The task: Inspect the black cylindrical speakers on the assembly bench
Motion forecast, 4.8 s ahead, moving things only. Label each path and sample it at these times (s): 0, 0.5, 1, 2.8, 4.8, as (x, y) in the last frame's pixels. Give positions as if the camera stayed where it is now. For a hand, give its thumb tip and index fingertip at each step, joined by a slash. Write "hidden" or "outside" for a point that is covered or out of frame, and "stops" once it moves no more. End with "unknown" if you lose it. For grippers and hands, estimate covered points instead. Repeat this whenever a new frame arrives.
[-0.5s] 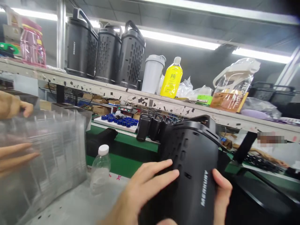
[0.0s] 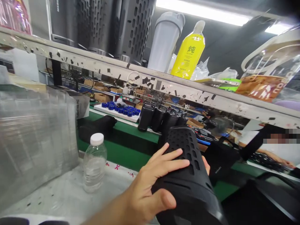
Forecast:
black cylindrical speaker: (187, 178) (182, 171) (163, 167) (177, 167) hidden
left hand: (182, 195)/(190, 162) (179, 205)/(175, 149) (155, 163)/(163, 143) (171, 195)/(163, 145) unknown

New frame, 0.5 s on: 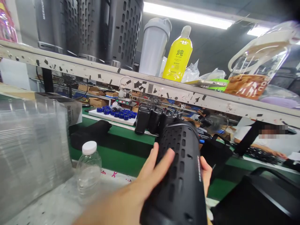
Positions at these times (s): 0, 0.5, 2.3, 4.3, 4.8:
black cylindrical speaker: (178, 175) (160, 172) (174, 171) hidden (118, 144)
left hand: (172, 215)/(169, 153) (149, 170)/(157, 148) (166, 204)/(157, 150) unknown
right hand: (197, 154)/(181, 159) (169, 163)/(171, 145) unknown

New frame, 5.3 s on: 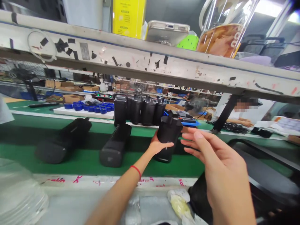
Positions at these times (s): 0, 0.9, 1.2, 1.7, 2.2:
left hand: (167, 133)/(166, 131) (120, 164)/(134, 173) (102, 216)/(117, 198) outside/(114, 221) unknown
right hand: (193, 130)/(188, 131) (190, 137)/(175, 129) outside/(137, 189) unknown

